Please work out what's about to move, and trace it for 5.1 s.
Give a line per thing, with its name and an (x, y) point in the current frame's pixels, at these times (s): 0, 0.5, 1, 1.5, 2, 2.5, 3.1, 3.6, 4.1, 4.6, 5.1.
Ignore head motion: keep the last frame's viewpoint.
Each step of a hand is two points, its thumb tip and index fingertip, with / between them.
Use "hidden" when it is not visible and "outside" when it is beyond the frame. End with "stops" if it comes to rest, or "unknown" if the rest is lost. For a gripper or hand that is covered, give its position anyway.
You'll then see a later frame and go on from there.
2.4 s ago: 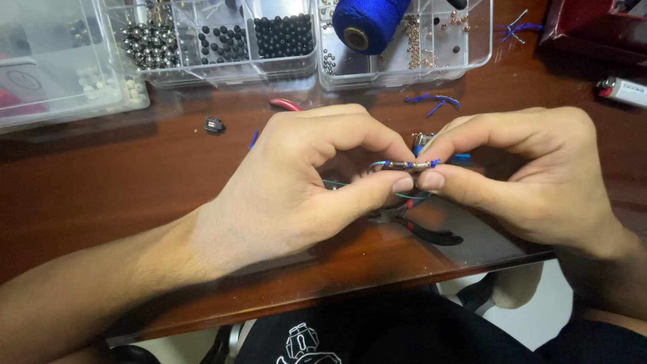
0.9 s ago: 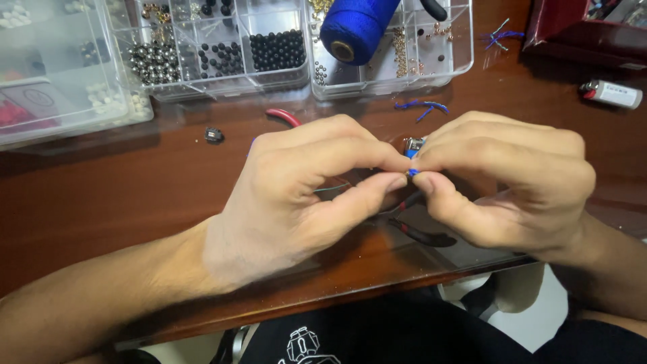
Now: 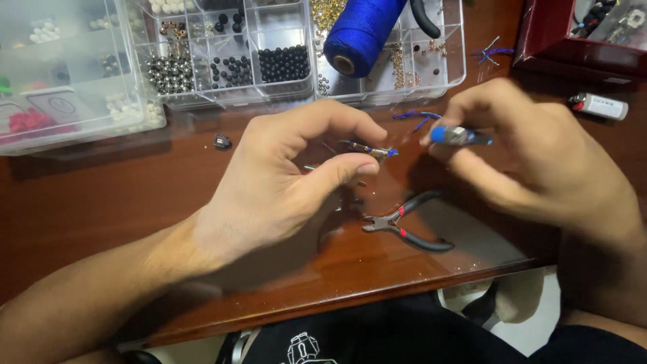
beaded bracelet with teal cord: (375, 153) (378, 154) (388, 164) (399, 177) (401, 179) (393, 171) (405, 178) (410, 183) (412, 193) (423, 191) (414, 216)
blue lighter: (460, 136) (456, 139) (465, 157) (448, 168) (444, 162) (479, 169) (498, 176) (491, 185) (496, 188) (504, 183) (484, 208)
left hand: (376, 162)/(378, 143) (378, 164)/(371, 150) (388, 178)/(383, 154) (398, 192)/(390, 164) (399, 188)/(392, 170) (393, 182)/(400, 167) (399, 188)/(404, 176) (391, 189)/(405, 181) (405, 193)/(414, 184) (403, 210)/(413, 190) (398, 196)/(391, 206)
right hand: (440, 154)/(446, 128) (444, 159)/(439, 137) (498, 157)/(432, 177) (463, 142)/(440, 182) (465, 139)/(431, 171) (406, 181)/(407, 155) (431, 176)/(417, 157) (414, 191)/(418, 169) (420, 188)/(425, 189) (435, 179)/(441, 188) (418, 195)/(430, 205)

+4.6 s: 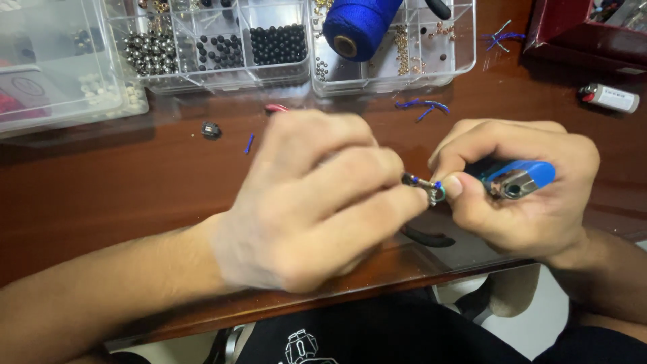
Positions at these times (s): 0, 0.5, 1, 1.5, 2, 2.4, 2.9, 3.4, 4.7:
beaded bracelet with teal cord: (427, 186) (416, 212) (423, 212) (426, 199) (412, 172) (411, 173) (414, 189) (414, 192) (420, 197)
blue lighter: (516, 178) (493, 205) (506, 204) (515, 200) (524, 143) (472, 173) (446, 188) (446, 191) (449, 196)
left hand: (408, 210)/(417, 185) (401, 192)/(391, 202) (420, 229)/(410, 203) (412, 211)/(425, 187) (403, 181)/(410, 160) (391, 184)/(399, 178) (386, 209)/(412, 193) (389, 219)/(408, 201) (396, 231)/(407, 212)
right hand: (439, 172)/(444, 182) (420, 189)/(432, 199) (431, 198)/(436, 199) (435, 190)/(444, 190) (465, 163)/(471, 168) (473, 143)/(453, 201) (442, 150)/(446, 216) (442, 147)/(441, 219) (451, 147)/(456, 217)

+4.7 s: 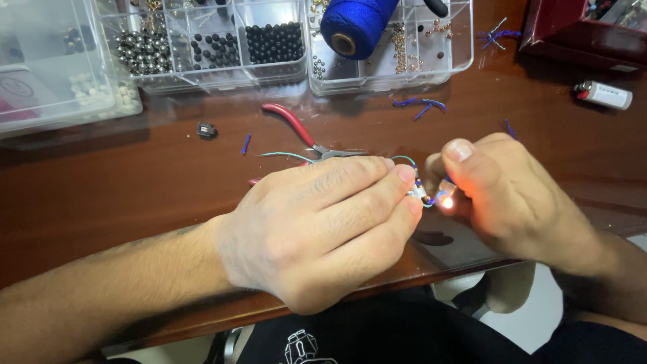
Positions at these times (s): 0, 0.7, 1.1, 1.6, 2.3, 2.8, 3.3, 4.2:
beaded bracelet with teal cord: (420, 193) (424, 194) (418, 194) (404, 200) (401, 197) (403, 203) (406, 200) (411, 186)
blue lighter: (447, 192) (438, 144) (431, 141) stops
left hand: (396, 228)/(406, 209) (406, 205)/(412, 199) (400, 202)/(405, 198) (392, 202)/(396, 198) (398, 194)/(390, 184) (403, 201)/(395, 198) (396, 195)/(403, 184) (390, 185)/(407, 175)
right hand: (448, 143)/(454, 214) (450, 202)/(447, 163) (450, 215)/(425, 170) (477, 248)/(452, 124) (532, 141)/(498, 97) (464, 231)/(486, 199) (416, 230)/(424, 164) (418, 185)/(421, 179)

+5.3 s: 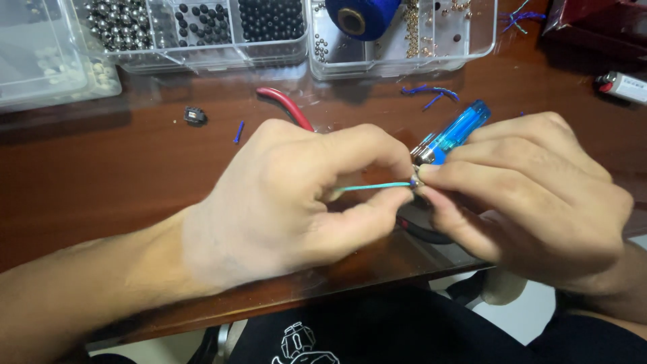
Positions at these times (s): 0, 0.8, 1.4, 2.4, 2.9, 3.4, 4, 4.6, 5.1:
beaded bracelet with teal cord: (416, 182) (397, 156) (395, 164) hidden hidden (428, 181) (410, 190) (406, 181) (395, 203)
blue lighter: (452, 134) (455, 135) (477, 140) (484, 163) (471, 172) (514, 140) (514, 135) (503, 149) (566, 134)
left hand: (401, 195)/(403, 176) (382, 163)/(387, 169) (386, 158)/(381, 171) (417, 185)/(423, 180) (413, 194)/(419, 186) (437, 233)/(382, 199) (419, 217)/(443, 191) (410, 205)/(446, 165) (403, 238)/(441, 211)
right hand: (422, 183)/(432, 171) (446, 171)/(422, 142) (471, 148)/(454, 128) (415, 193)/(419, 174) (407, 179)/(414, 167) (451, 165)/(439, 163) (459, 154)/(431, 142) (441, 181)/(449, 111) (475, 146)/(516, 76)

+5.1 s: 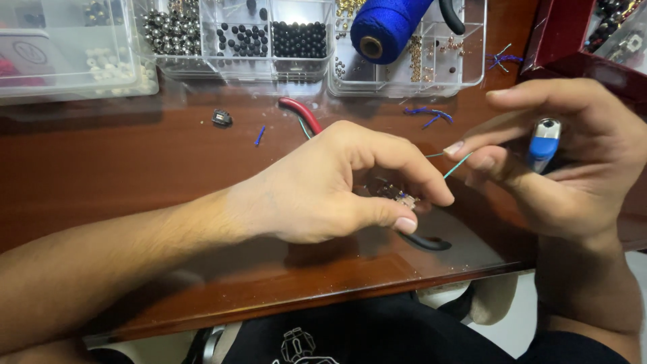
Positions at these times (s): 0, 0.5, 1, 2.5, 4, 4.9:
beaded bracelet with teal cord: (404, 199) (414, 201) (413, 188) (408, 186) (415, 197) (412, 197)
blue lighter: (543, 145) (538, 141) (494, 161) (480, 152) (437, 183) (455, 154)
left hand: (413, 226)/(446, 202) (414, 206)/(450, 181) (411, 192)/(454, 88) (393, 186)/(462, 78) (399, 195)/(471, 95) (392, 195)/(471, 96)
right hand: (471, 154)/(503, 99) (475, 144)/(506, 89) (479, 182)/(474, 147) (526, 134)/(430, 178) (453, 169)/(433, 188) (423, 188)/(419, 182)

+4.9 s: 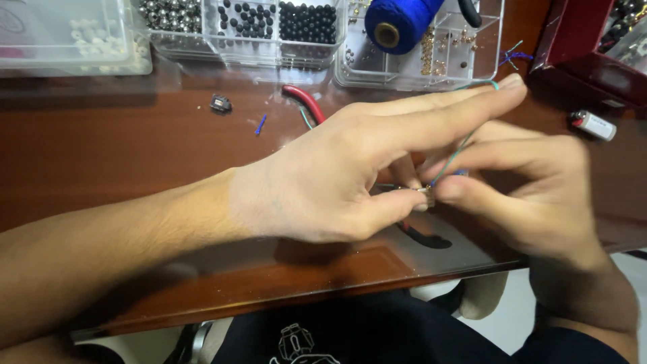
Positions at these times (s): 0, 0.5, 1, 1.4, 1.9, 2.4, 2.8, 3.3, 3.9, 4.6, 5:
beaded bracelet with teal cord: (428, 195) (428, 191) (431, 196) (439, 186) (451, 165) (443, 136) (460, 107) (485, 125) (466, 148) (466, 176) (469, 182)
left hand: (407, 192)/(507, 91) (409, 188)/(512, 87) (421, 193)/(522, 103) (436, 189)/(459, 148) (449, 173)/(440, 181) (443, 173)/(444, 144) (427, 122)/(415, 144) (458, 149)/(426, 162) (463, 172)/(426, 161) (449, 179)/(412, 176) (457, 187)/(415, 187)
right hand: (438, 186)/(433, 179) (456, 215)/(439, 173) (436, 203)/(432, 186) (500, 159)/(489, 143) (514, 161)/(511, 140) (627, 96)/(608, 91) outside outside/(640, 86) (643, 72)/(595, 96) (641, 100)/(628, 101) (479, 180)/(492, 147)

